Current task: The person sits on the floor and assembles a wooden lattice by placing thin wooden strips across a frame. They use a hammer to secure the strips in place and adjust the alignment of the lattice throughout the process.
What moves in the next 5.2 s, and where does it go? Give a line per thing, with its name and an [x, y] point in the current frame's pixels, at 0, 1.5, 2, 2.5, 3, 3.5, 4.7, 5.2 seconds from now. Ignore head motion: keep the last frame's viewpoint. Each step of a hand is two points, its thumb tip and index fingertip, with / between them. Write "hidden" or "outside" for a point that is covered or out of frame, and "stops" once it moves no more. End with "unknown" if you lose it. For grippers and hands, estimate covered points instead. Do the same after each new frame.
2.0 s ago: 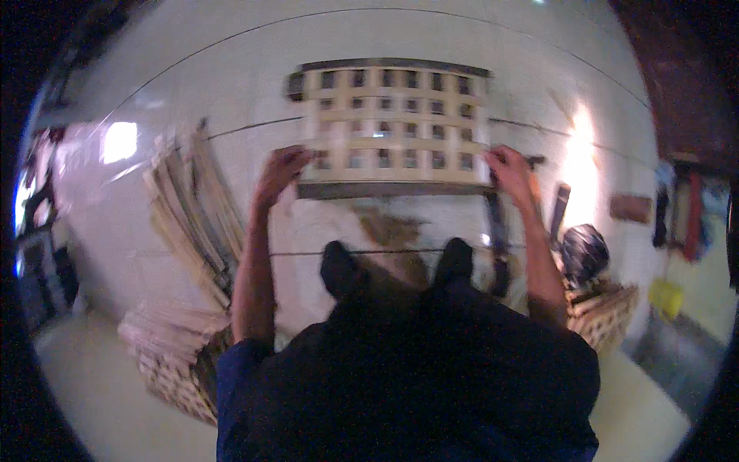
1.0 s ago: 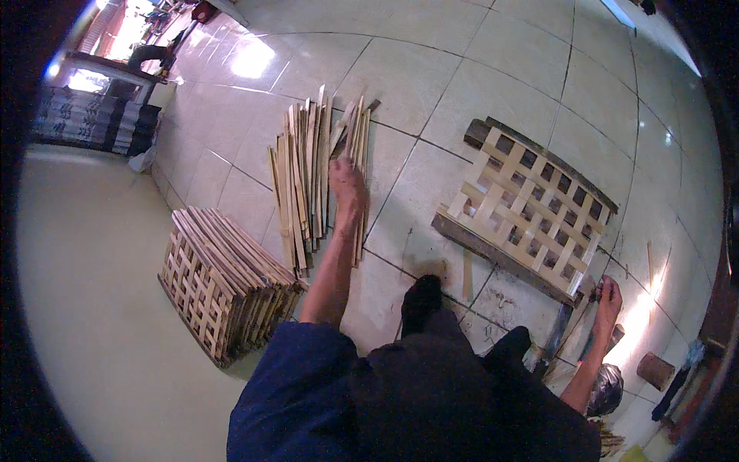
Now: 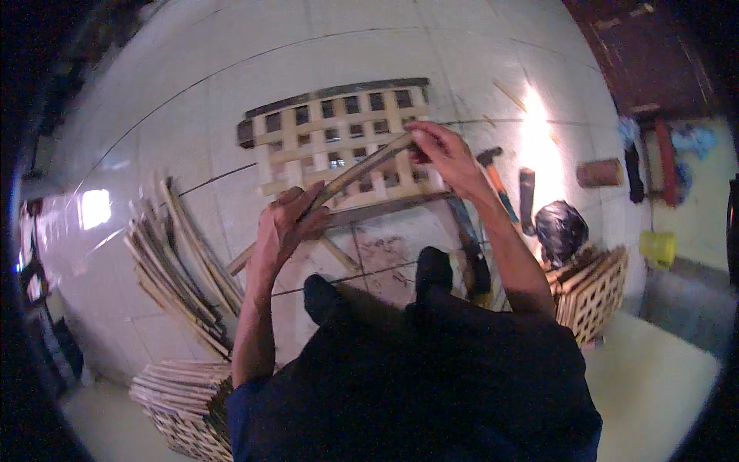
thin wooden strip: [327, 193] [359, 202] stops
left hand: [319, 211]/[313, 184] [333, 217]/[338, 195] [333, 217]/[339, 194] [334, 216]/[339, 194] [417, 207]/[424, 183] [415, 201]/[421, 187] [420, 190]/[416, 183] [426, 194]/[431, 180]
right hand: [421, 136]/[414, 128] [448, 184]/[448, 184] [448, 184]/[447, 183] [447, 184]/[447, 183] [449, 185]/[450, 182] [460, 187]/[462, 182] [571, 228]/[574, 232] [456, 192]/[458, 184]

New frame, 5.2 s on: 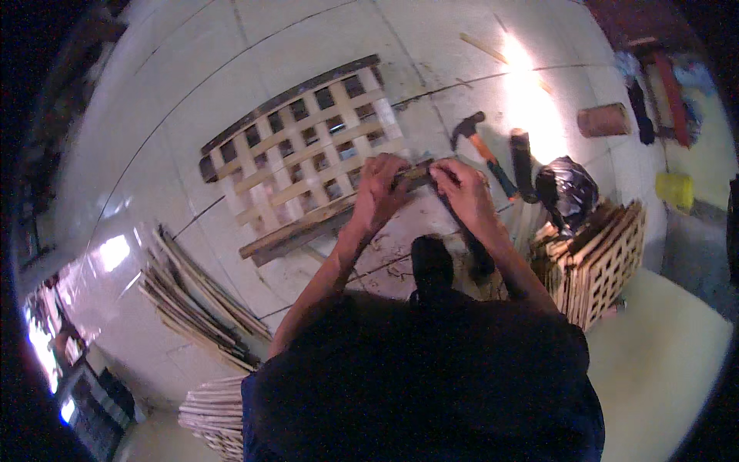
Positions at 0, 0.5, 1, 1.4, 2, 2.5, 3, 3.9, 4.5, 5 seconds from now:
claw hammer with orange and dark handle: [484, 151] [484, 151] [484, 151] [484, 151] [484, 151] [483, 176] [450, 203] [453, 198] [456, 211] [455, 207]
left hand: [403, 181]/[404, 166] [415, 182]/[410, 156] [410, 179]/[404, 157] [407, 180]/[403, 165] [406, 179]/[404, 174] [408, 178]/[407, 172] [410, 178]/[407, 170] [407, 183]/[402, 171] [403, 189]/[394, 179] [404, 189]/[395, 176]
right hand: [435, 173]/[436, 162] [420, 165]/[421, 159] [411, 171]/[414, 166] [418, 166]/[423, 163] [484, 158]/[490, 153] [481, 192]/[473, 186] [452, 215]/[452, 207] [448, 211]/[454, 204] [443, 215]/[448, 203] [438, 211]/[446, 203]

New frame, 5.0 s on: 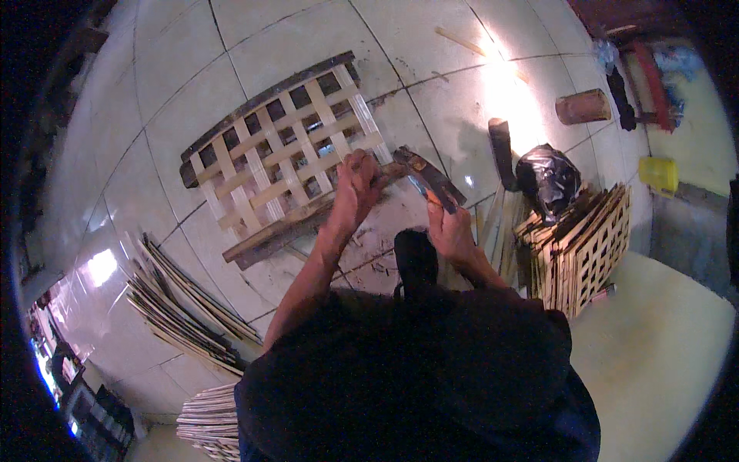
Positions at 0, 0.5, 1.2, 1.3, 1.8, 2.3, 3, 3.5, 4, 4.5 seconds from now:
thin wooden strip: [313, 207] [320, 203] [315, 209] [315, 209] [310, 207] [307, 209] [287, 224] [302, 216] [302, 215] [306, 213]
claw hammer with orange and dark handle: [435, 199] [463, 167] stops
left hand: [384, 184]/[374, 172] [381, 178]/[373, 169] [301, 234]/[287, 217] [295, 238]/[282, 220] [300, 235]/[285, 218] [378, 235]/[372, 203] [242, 260]/[236, 256] [238, 249]/[238, 245] [231, 256]/[228, 252] [249, 250]/[243, 245]
right hand: [419, 204]/[427, 196] [460, 175]/[467, 174] [551, 168]/[557, 170] [552, 167]/[558, 170] [561, 170]/[563, 166] [405, 200]/[390, 158] [286, 242]/[268, 230] [287, 235]/[267, 232] stops

